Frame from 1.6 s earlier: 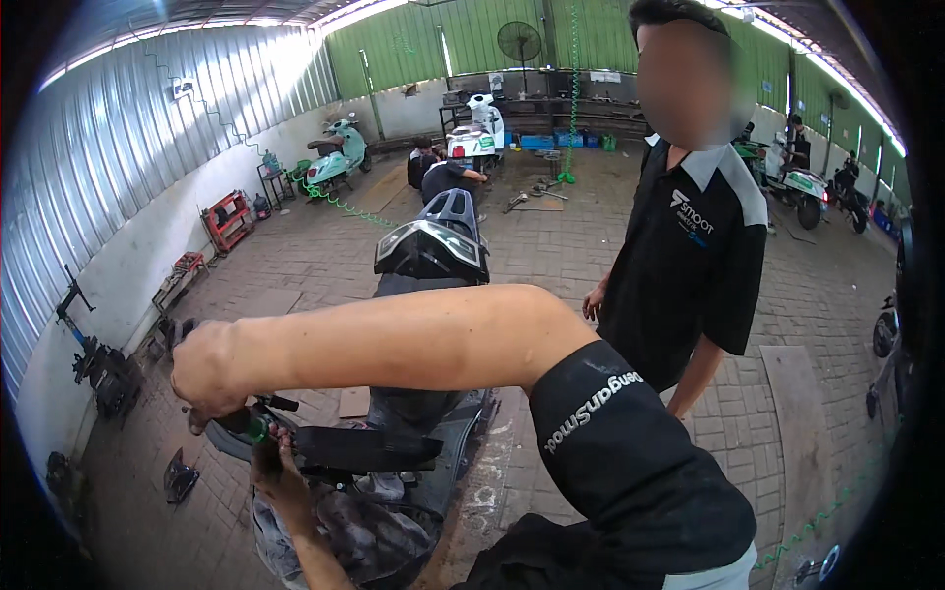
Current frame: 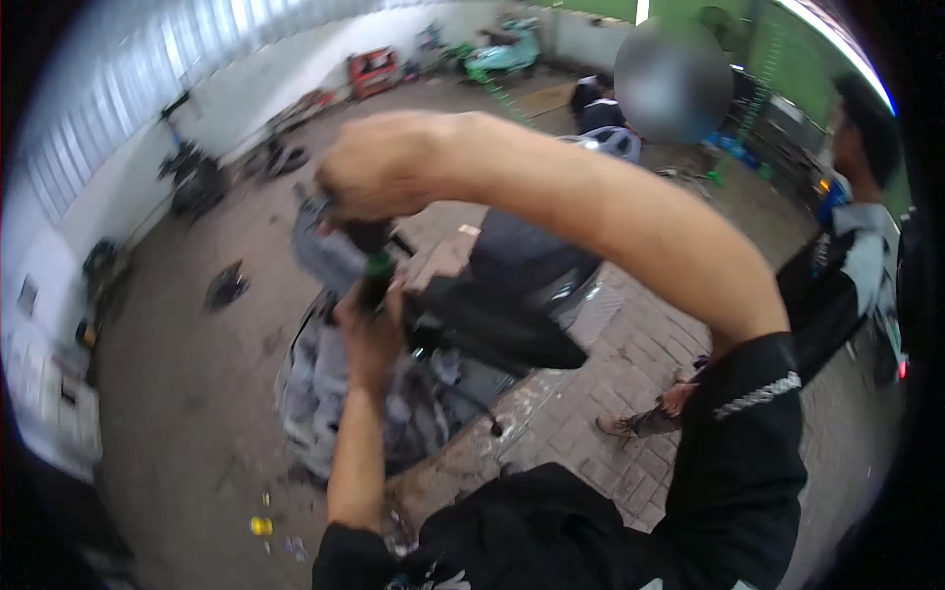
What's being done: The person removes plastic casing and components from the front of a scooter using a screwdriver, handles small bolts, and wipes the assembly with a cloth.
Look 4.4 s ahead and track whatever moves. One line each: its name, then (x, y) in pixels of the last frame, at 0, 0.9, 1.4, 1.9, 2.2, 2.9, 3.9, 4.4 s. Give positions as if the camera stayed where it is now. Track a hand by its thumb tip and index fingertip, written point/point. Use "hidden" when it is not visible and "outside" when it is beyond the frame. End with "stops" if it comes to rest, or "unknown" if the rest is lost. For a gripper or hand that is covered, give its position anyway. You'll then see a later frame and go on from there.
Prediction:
green and black screwdriver: (378, 265) (378, 248) (368, 259) (386, 263) (393, 250) (395, 253) (401, 233) (370, 250)
left hand: (395, 284)/(395, 273) (401, 286)/(401, 269) (430, 391)/(440, 386) (438, 388)/(502, 344) (443, 386)/(499, 345) (470, 372)/(503, 344) (473, 371)/(503, 342) (485, 377)/(522, 346)
right hand: (334, 230)/(361, 201) (345, 222)/(339, 199) (364, 218)/(349, 208) (390, 248)/(370, 238) (381, 232)/(372, 209) (386, 236)/(377, 212) (398, 183)/(392, 183) (377, 198)/(359, 200)

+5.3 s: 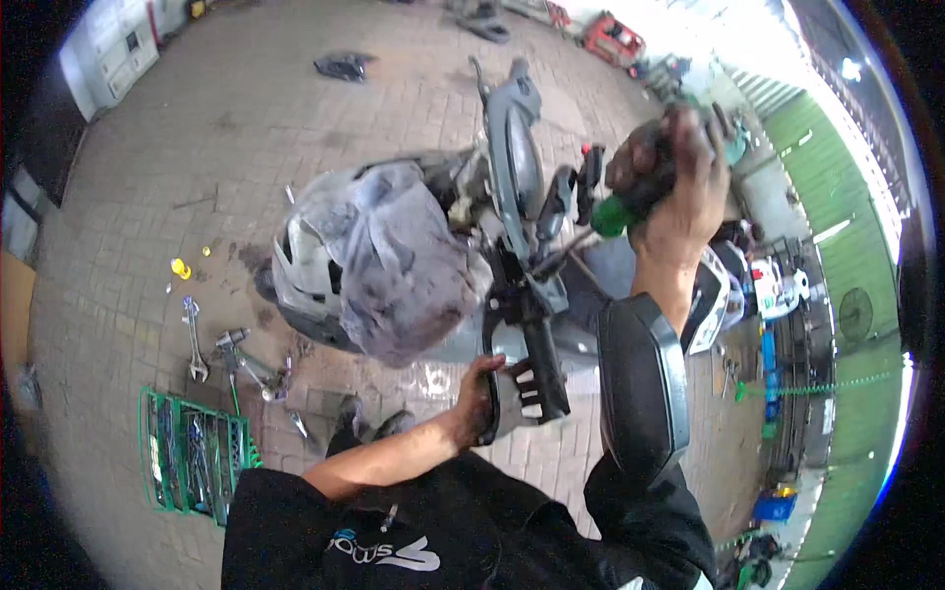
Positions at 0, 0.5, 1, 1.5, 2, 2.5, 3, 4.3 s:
green and black screwdriver: (620, 211) (618, 232) (654, 239) (653, 312) (767, 382) (620, 231) (562, 192) (571, 219)
left hand: (500, 355)/(551, 361) (506, 369)/(550, 373) (492, 355)/(531, 354) (502, 309)/(505, 244) (552, 230)/(562, 206) (575, 215)/(584, 201) stops
right hand: (682, 127)/(661, 127) (729, 175)/(690, 145) (733, 150)/(735, 123) (682, 423)/(684, 284) (833, 410)/(859, 350) (654, 210)/(763, 260) (541, 204)/(659, 185) (551, 209)/(659, 223)

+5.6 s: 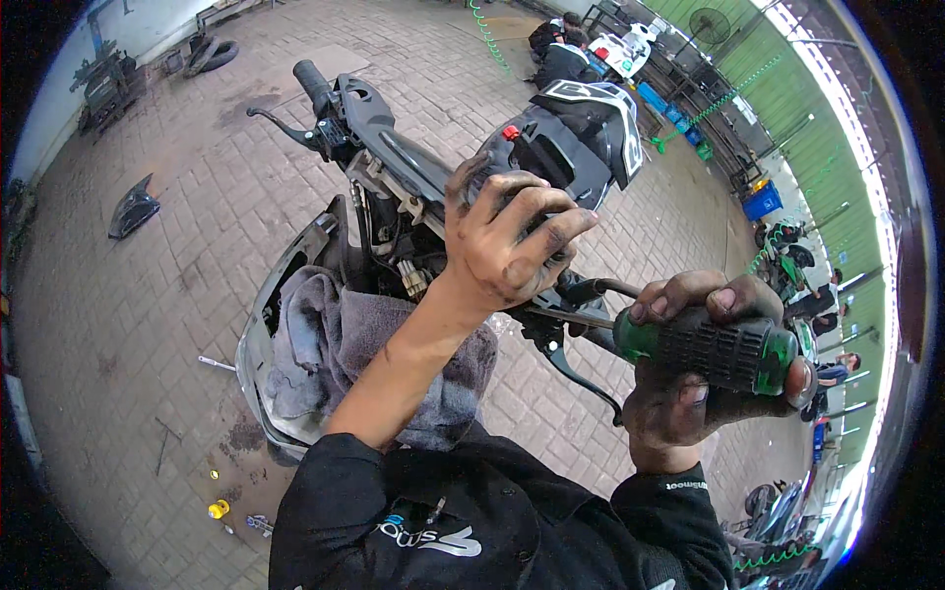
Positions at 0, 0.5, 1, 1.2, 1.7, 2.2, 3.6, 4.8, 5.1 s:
green and black screwdriver: (679, 345) (666, 354) (673, 296) (661, 294) (629, 307) (637, 309) (660, 314) (677, 332) (678, 336)
left hand: (568, 226)/(586, 216) (566, 233)/(582, 225) (579, 215)/(591, 216) (582, 216)/(594, 218) (568, 214)/(581, 209) (563, 208)/(580, 202) (567, 212)/(587, 207) (549, 234)/(557, 223) (566, 221)/(574, 225)
right hand: (687, 406)/(759, 293) (636, 406)/(708, 325) (711, 317)/(677, 298) (704, 293)/(661, 319) (675, 331)/(653, 306) (665, 344)/(663, 290) (699, 364)/(684, 327) (706, 383)/(690, 351) (709, 387)/(688, 364)

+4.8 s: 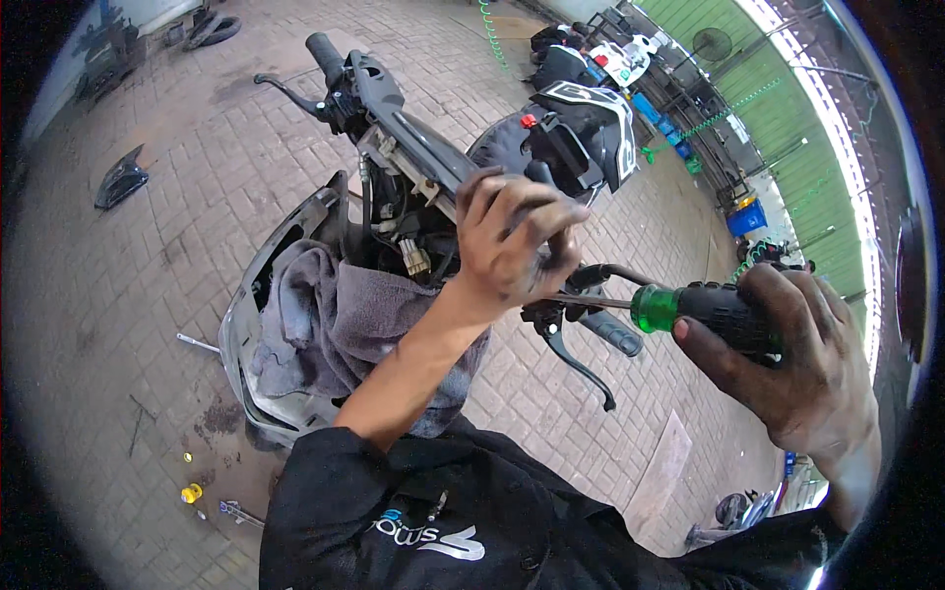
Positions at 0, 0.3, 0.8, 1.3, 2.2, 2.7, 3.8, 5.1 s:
green and black screwdriver: (687, 313) (686, 317) (679, 312) (667, 305) (649, 300) (675, 288) (681, 249) (679, 257)
left hand: (564, 221)/(577, 209) (581, 211)/(592, 213) (586, 207)/(596, 212) (582, 209)/(598, 224) (547, 367)/(539, 345) (523, 306)/(571, 278) (533, 301)/(576, 276) (524, 296)/(563, 269)
right hand: (709, 363)/(701, 328) (711, 368)/(698, 340) (708, 367)/(678, 345) (707, 348)/(667, 337) (685, 323)/(638, 302) (729, 315)/(673, 302) (732, 275)/(682, 225) (722, 289)/(694, 250)

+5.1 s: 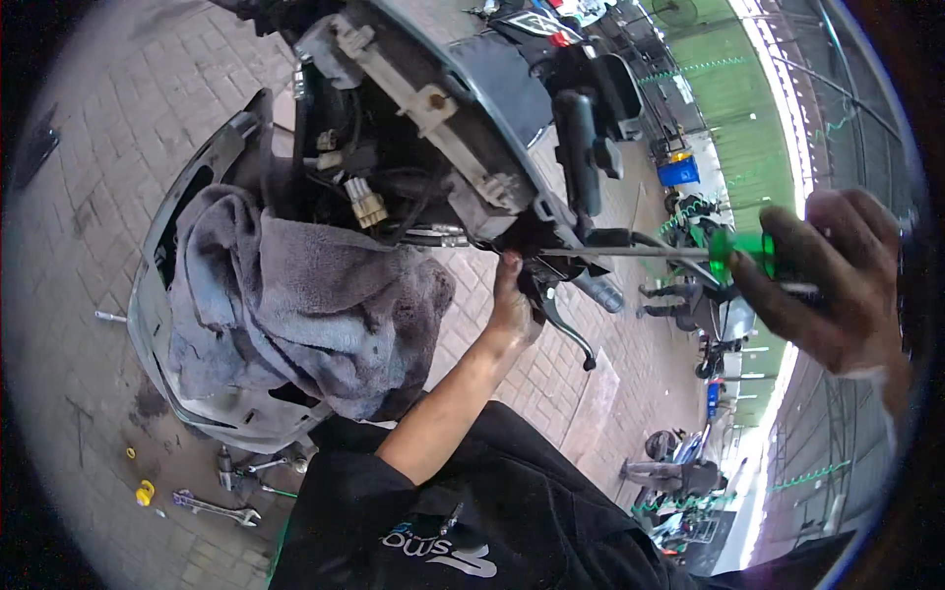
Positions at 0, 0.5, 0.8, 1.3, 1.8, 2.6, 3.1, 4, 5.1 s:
green and black screwdriver: (741, 255) (752, 272) (712, 269) (719, 264) (773, 261) (787, 253) (771, 314) (746, 307) (726, 250)
left hand: (511, 256)/(545, 220) (513, 258)/(549, 251) (491, 246)/(523, 225) (479, 247)/(513, 226) (517, 256)/(551, 229) (520, 253)/(560, 232) (538, 249)/(569, 233) (498, 300)/(519, 268) (578, 339)/(559, 289)
right hand: (775, 300)/(770, 259) (764, 300)/(764, 258) (763, 270)/(777, 247) (752, 254)/(746, 226) (803, 280)/(764, 236) (807, 274)/(788, 237) (789, 361)/(787, 332) (763, 314)/(751, 290) (748, 255)/(727, 232)

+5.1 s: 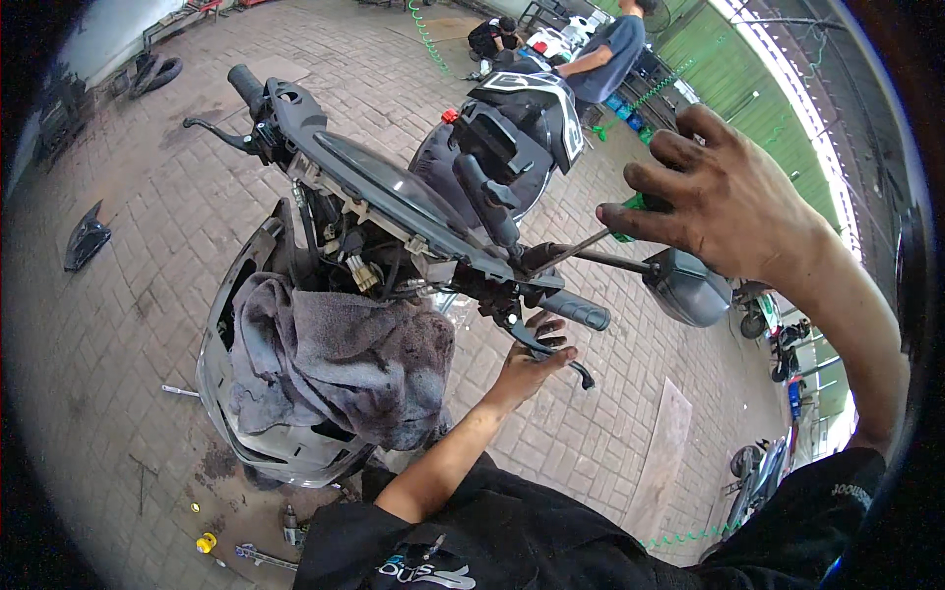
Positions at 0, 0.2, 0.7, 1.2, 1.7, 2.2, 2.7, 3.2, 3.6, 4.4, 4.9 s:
green and black screwdriver: (623, 221) (625, 227) (623, 218) (627, 207) (609, 217) (785, 260) (588, 375) (572, 324) (573, 321) (573, 330) (557, 338)
gray towel: (347, 366) (347, 366) (347, 366) (347, 366) (347, 366) (346, 365) (373, 363) (423, 363) (420, 375) (432, 374) (446, 366)
left hand: (573, 355)/(553, 314) (577, 351)/(562, 314) (567, 341)/(566, 309) (564, 342)/(567, 312) (562, 337)/(558, 313) (370, 372)/(298, 334) (344, 345)/(345, 326) (470, 332)/(445, 314) (459, 298)/(419, 279) (494, 345)/(503, 308) (465, 325)/(473, 292)
right hand: (654, 216)/(613, 206) (661, 218)/(629, 206) (652, 213)/(621, 196) (653, 204)/(609, 200) (635, 211)/(626, 191) (772, 263)/(789, 243) (584, 367)/(582, 367) (580, 302)/(559, 305) (579, 315)/(548, 300) (579, 311)/(552, 323) (549, 319)/(544, 328)

